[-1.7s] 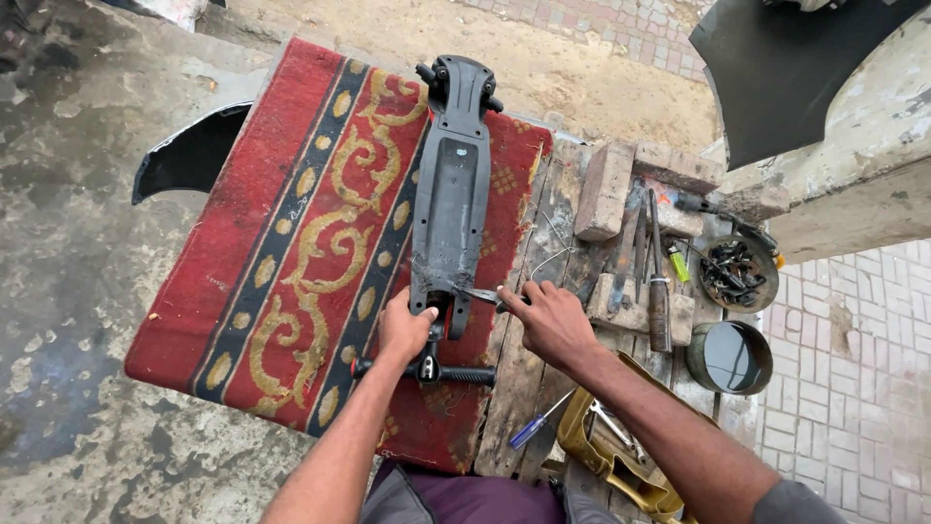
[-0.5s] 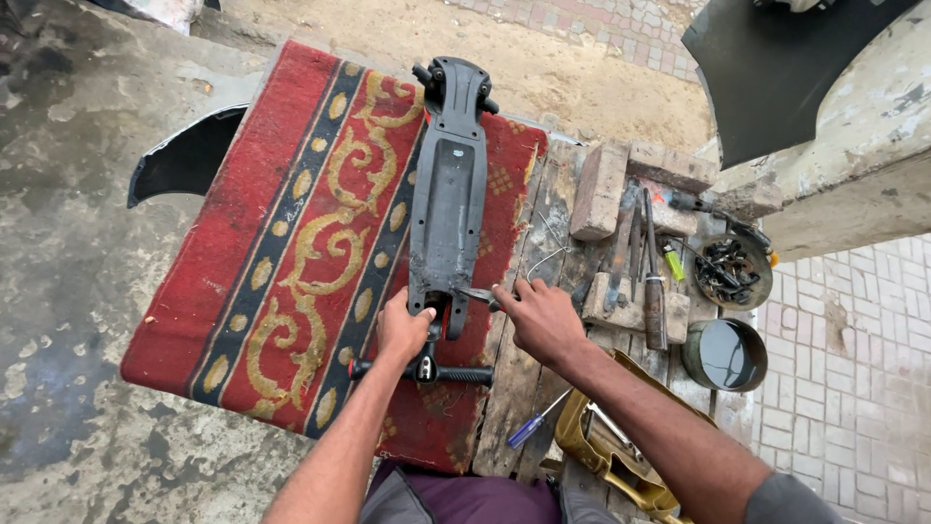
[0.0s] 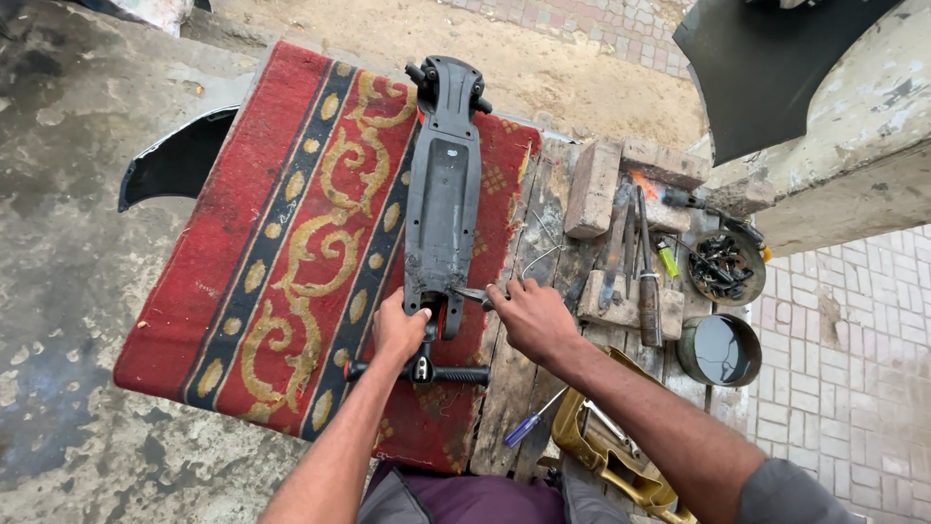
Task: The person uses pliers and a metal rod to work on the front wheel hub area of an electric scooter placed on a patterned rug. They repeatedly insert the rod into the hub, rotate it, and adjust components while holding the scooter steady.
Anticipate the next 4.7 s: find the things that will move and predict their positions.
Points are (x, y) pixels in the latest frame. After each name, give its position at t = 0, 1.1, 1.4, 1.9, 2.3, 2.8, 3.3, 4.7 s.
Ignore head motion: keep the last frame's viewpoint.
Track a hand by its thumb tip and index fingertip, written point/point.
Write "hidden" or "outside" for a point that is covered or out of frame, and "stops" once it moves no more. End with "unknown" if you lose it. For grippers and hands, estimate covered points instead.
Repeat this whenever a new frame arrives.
red-handled pliers: (482, 297) (482, 298) (481, 297) (482, 299) (481, 299) (483, 298) (533, 316) (538, 342)
right hand: (516, 316)/(494, 291) (514, 317)/(495, 292) (514, 317)/(495, 293) (514, 321)/(497, 298) (512, 323)/(497, 300) (517, 321)/(500, 297) (540, 342)/(545, 318) (645, 326)/(653, 327)

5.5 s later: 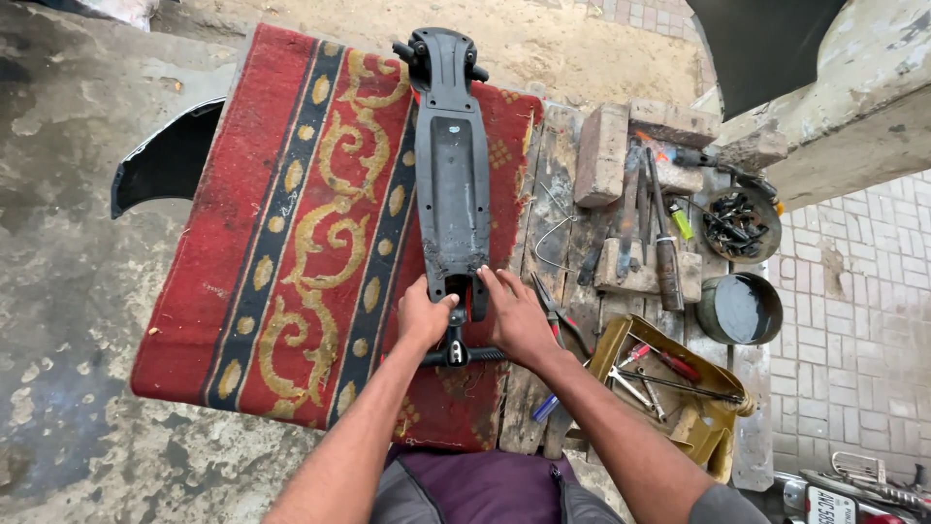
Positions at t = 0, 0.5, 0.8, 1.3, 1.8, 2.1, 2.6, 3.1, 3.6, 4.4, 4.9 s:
right hand: (503, 315)/(482, 267) (505, 310)/(476, 257) (499, 325)/(470, 268) (496, 322)/(476, 265) (492, 316)/(476, 260) (494, 318)/(479, 271) (504, 326)/(490, 276) (493, 306)/(495, 281) (648, 280)/(672, 260) (635, 252)/(639, 265) (640, 241)/(639, 253)

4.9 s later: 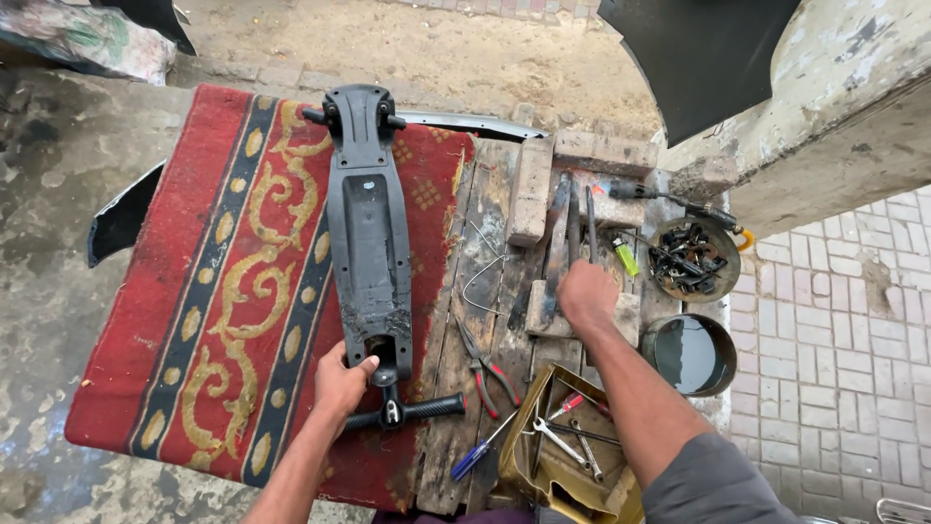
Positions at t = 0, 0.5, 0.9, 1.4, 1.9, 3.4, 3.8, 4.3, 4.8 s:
metal rod with wooden handle: (592, 256) (593, 253) (598, 279) (541, 317) (466, 385) stops
right hand: (566, 283)/(570, 295) (562, 274)/(575, 287) (585, 303)/(606, 308) (530, 353)/(553, 347) (476, 405)/(494, 389) (477, 406)/(493, 400) (477, 412)/(491, 407) stops

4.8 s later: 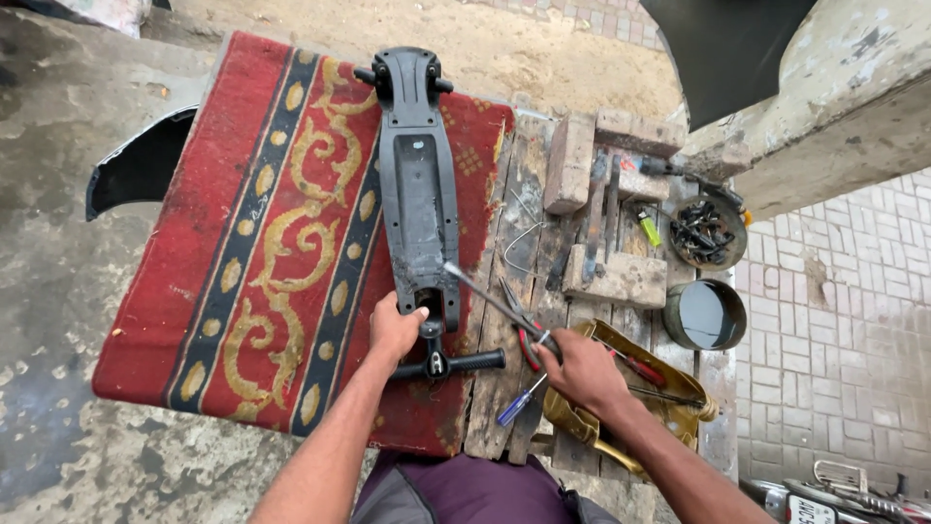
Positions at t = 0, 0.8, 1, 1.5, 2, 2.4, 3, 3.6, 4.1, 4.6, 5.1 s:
metal rod with wooden handle: (529, 327) (529, 326) (526, 327) (520, 334) (524, 338) (524, 339) (522, 346) (524, 338) (516, 350) (521, 353) (524, 354)
right hand: (535, 353)/(549, 354) (535, 349)/(550, 353) (530, 353)/(542, 353) (521, 359)/(535, 361) (524, 362)/(539, 365) (528, 364)/(542, 367) (522, 368)/(538, 373) (527, 363)/(543, 365) (518, 371)/(528, 369) (524, 373)/(535, 382) (528, 372)/(542, 382)

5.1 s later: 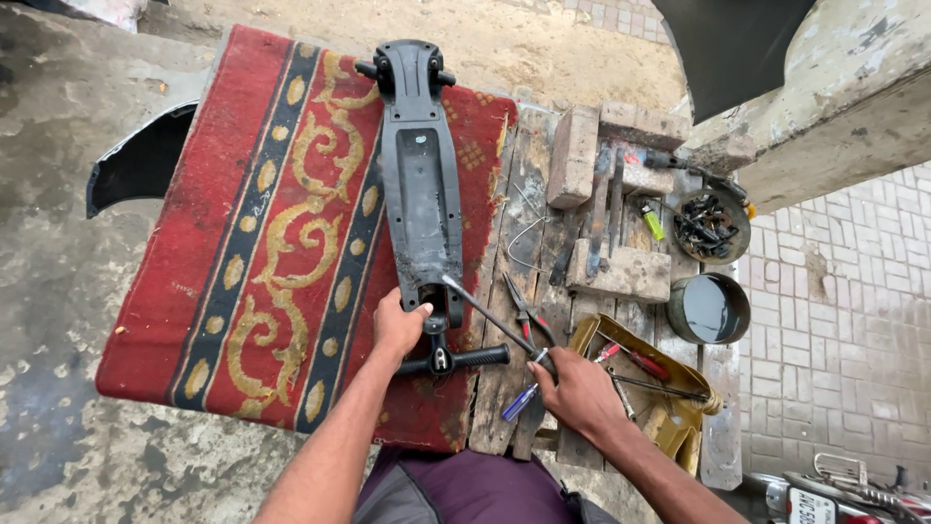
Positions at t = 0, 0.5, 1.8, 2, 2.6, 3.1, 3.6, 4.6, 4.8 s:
metal rod with wooden handle: (529, 348) (531, 345) (524, 354) (520, 355) (511, 361) (515, 356) stops
right hand: (533, 366)/(547, 376) (534, 364)/(548, 374) (524, 375)/(538, 375) (522, 376)/(535, 381) (508, 381)/(526, 394) (514, 377)/(529, 382) (514, 375)/(529, 386) (526, 379)/(535, 378) (519, 374)/(532, 382)

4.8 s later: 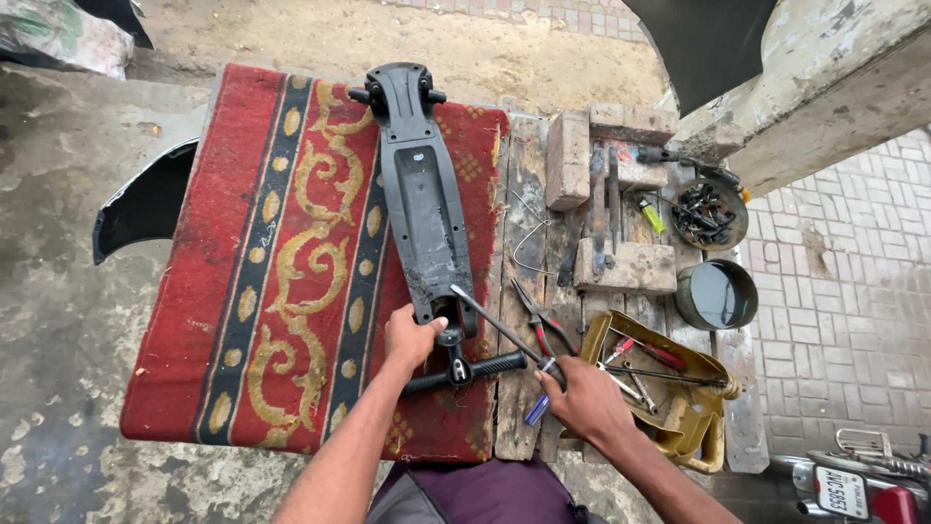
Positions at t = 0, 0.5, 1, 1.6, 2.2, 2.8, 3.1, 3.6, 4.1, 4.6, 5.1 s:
right hand: (540, 376)/(553, 383) (539, 382)/(549, 387) (537, 384)/(546, 396) (528, 384)/(538, 396) (524, 384)/(536, 394) (537, 378)/(550, 382) (541, 375)/(555, 388) (525, 380)/(541, 395) (538, 386)/(550, 391) (536, 389)/(552, 395) (536, 391)/(552, 406)

